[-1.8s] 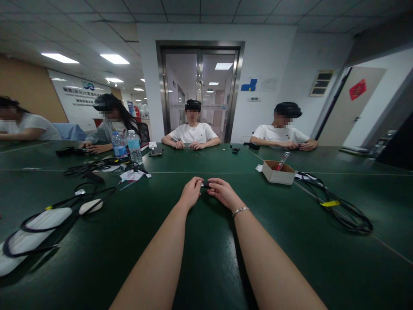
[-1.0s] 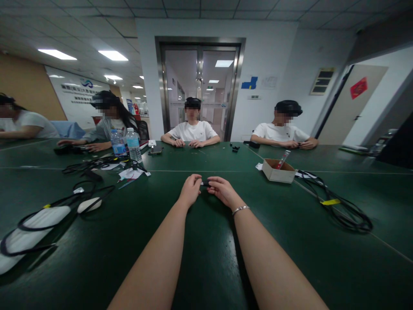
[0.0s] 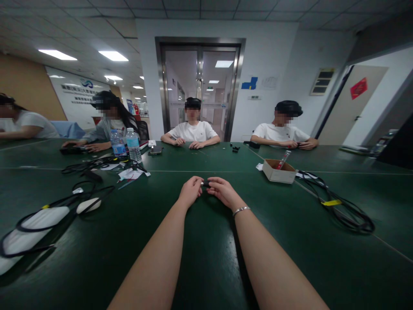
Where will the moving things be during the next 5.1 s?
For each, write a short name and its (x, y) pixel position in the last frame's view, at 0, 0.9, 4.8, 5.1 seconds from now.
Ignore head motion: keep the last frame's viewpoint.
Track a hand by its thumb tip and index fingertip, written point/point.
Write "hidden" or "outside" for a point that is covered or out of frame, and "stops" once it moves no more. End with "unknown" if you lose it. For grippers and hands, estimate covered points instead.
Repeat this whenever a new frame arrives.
left hand: (200, 180)/(203, 182) (201, 179)/(199, 181) (144, 209)/(144, 186) (205, 188)/(199, 175)
right hand: (208, 184)/(209, 180) (200, 192)/(204, 185) (203, 186)/(202, 186) (202, 185)/(201, 184)

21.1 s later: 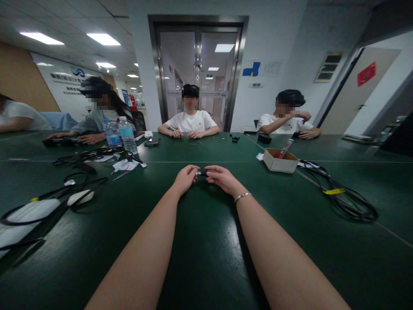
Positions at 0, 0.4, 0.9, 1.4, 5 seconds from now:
left hand: (197, 169)/(200, 170) (195, 170)/(199, 169) (197, 170)/(199, 169) (197, 167)/(197, 172) (189, 182)/(192, 185)

